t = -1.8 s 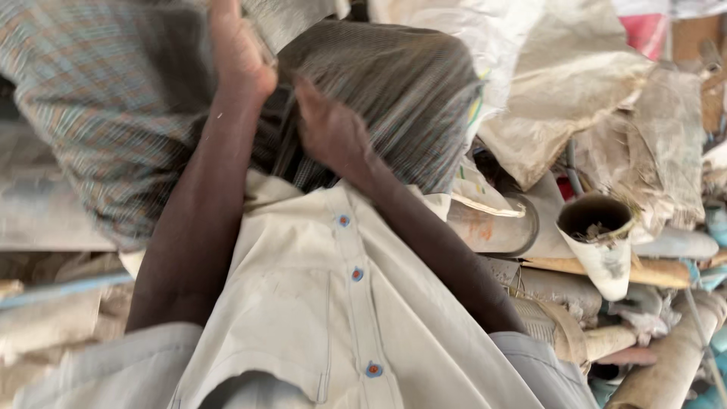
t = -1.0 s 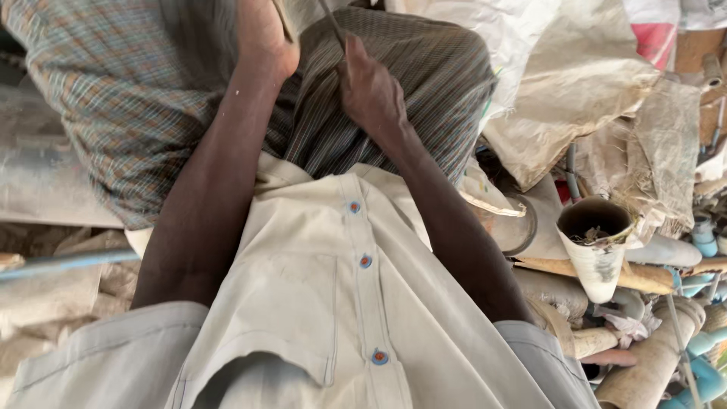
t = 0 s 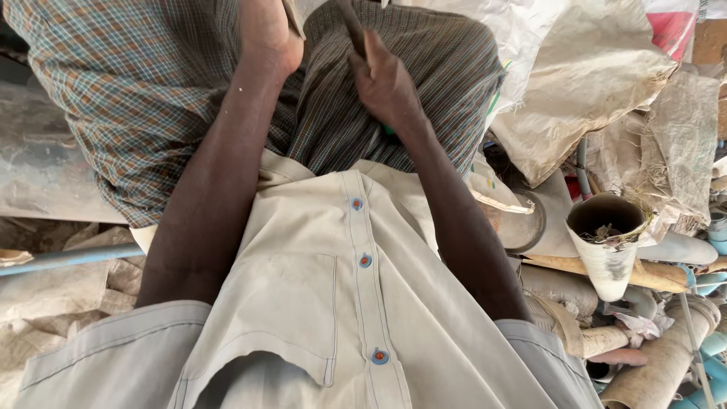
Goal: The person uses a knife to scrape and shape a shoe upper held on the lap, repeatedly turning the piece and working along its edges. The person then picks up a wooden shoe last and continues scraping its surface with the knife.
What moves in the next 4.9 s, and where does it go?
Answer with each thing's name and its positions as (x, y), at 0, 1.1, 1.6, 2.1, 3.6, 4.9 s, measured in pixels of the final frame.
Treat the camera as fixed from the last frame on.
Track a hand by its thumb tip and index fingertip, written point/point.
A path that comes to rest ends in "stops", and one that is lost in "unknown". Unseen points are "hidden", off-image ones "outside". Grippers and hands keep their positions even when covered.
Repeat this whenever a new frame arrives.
knife with green handle: (359, 43) (324, 68) (353, 47) (323, 62) (354, 56) (351, 66)
curved grey plastic piece: (309, 7) (310, 1) (306, 2) outside outside outside
right hand: (347, 71)/(349, 54) (338, 85)/(342, 55) (349, 74)/(351, 58) (338, 74)/(338, 52) (356, 86)/(358, 73) (368, 78)/(374, 86)

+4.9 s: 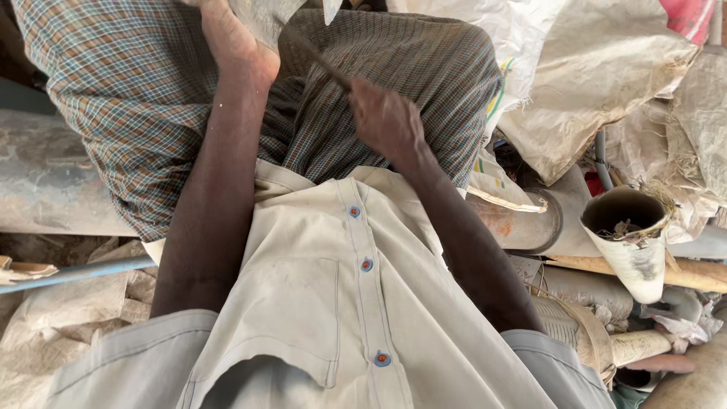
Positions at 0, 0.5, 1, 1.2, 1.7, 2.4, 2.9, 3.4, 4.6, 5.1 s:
knife with green handle: (341, 80) (346, 78) (339, 61) (347, 62) (316, 81) (318, 79) (340, 52) (351, 49) (319, 89) (343, 73)
curved grey plastic piece: (273, 14) (287, 19) (296, 15) (309, 16) (303, 18) (314, 12) (320, 15) (316, 17) (288, 13) (303, 23)
left hand: outside outside outside outside outside outside outside/(279, 20) outside outside outside
right hand: (358, 90)/(365, 97) (349, 92)/(357, 93) (347, 86)/(365, 85) (349, 82)/(357, 88) (338, 88)/(343, 92) (334, 88)/(339, 91) (345, 72)/(346, 70) (359, 78)/(363, 62) (334, 102)/(340, 101) (339, 90)/(340, 82)

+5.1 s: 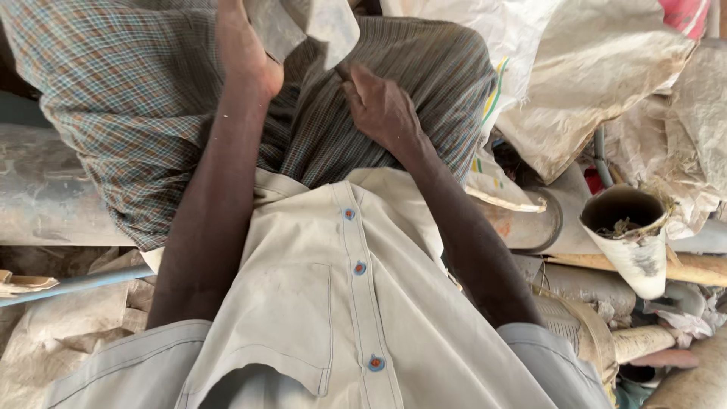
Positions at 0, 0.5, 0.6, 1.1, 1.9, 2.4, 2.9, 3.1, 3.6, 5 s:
knife with green handle: (343, 73) (314, 83) (341, 74) (327, 65) (315, 97) (342, 68) (320, 101) (332, 78) (343, 86) (320, 69)
right hand: (339, 89)/(340, 82) (332, 97)/(338, 100) (343, 88)/(342, 81) (346, 88)/(351, 87) (326, 107)/(335, 112) (342, 93)/(350, 99) (333, 103)/(342, 100) (346, 101)/(352, 103) (347, 96)/(349, 86) (331, 80)/(339, 77)

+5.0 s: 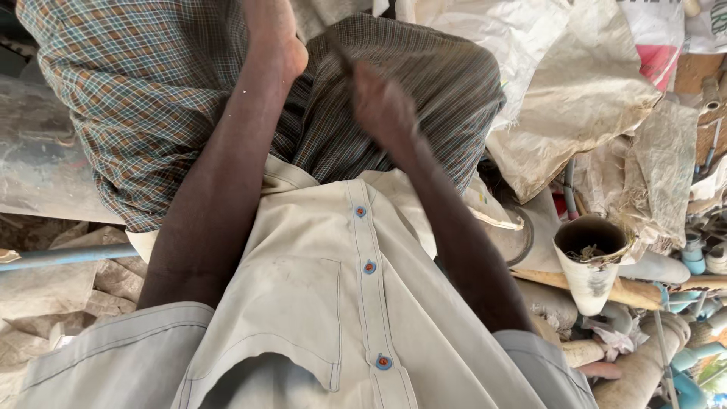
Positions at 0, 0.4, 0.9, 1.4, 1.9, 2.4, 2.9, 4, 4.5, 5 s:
knife with green handle: (345, 61) (346, 62) (334, 71) (455, 35) (347, 70) (452, 50) (418, 38) (418, 63) (413, 62) (407, 65)
curved grey plastic piece: (332, 11) (340, 9) outside outside outside (322, 19) (355, 48) (363, 1) outside outside
left hand: outside outside outside outside outside outside outside (286, 16)/outside (303, 21)/outside (368, 67)/outside
right hand: (356, 75)/(363, 73) (357, 76)/(362, 79) (341, 92)/(340, 91) (406, 50)/(422, 20) (349, 91)/(354, 79) (429, 61)/(427, 46) (393, 50)/(401, 23) (396, 55)/(400, 45) (390, 52)/(394, 46) (396, 53)/(396, 47)

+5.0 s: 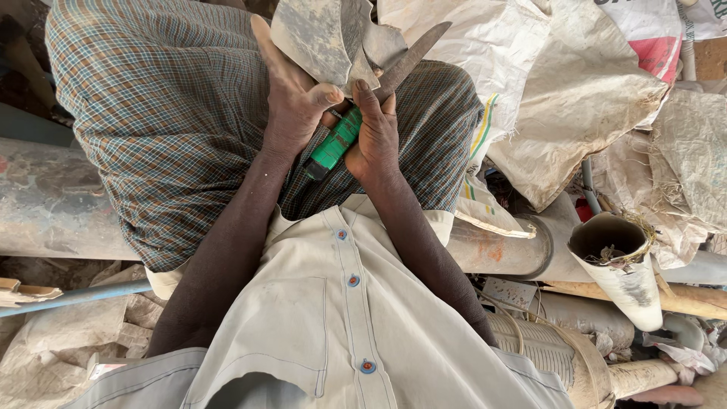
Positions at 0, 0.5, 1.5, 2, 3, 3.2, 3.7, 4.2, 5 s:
knife with green handle: (377, 93) (379, 93) (431, 81) (360, 104) (346, 96) (338, 91) (344, 83) (336, 93) (333, 101)
curved grey plastic piece: (332, 41) (325, 41) (267, 41) (298, 48) (294, 56) (291, 55) (296, 52) (290, 54) (303, 58)
left hand: (335, 100)/(253, 23) (326, 66)/(287, 38) (256, 23)/(266, 5) (287, 38)/(293, 23) (295, 39)/(298, 35) (287, 35)/(292, 34) (283, 36)/(287, 25) (281, 32)/(284, 26) (283, 35)/(269, 25)
right hand: (363, 84)/(367, 78) (356, 87)/(363, 77) (409, 99)/(435, 59) (370, 136)/(374, 99) (361, 124)/(356, 91) (358, 128)/(352, 97) (357, 127)/(346, 96) stops

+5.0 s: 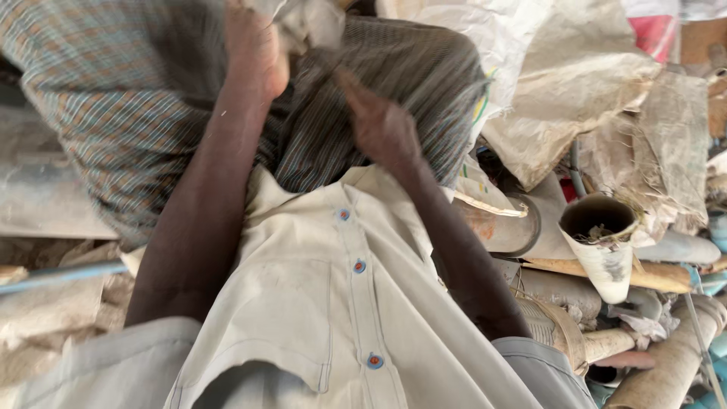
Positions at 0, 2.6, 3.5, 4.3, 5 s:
knife with green handle: (332, 68) (307, 71) (332, 51) (327, 56) (311, 74)
curved grey plastic piece: (298, 18) hidden (267, 13) outside outside
right hand: (357, 97)/(342, 65) (349, 84)/(331, 48) (351, 81)/(329, 47) (349, 89)/(328, 53) (347, 97)/(327, 63)

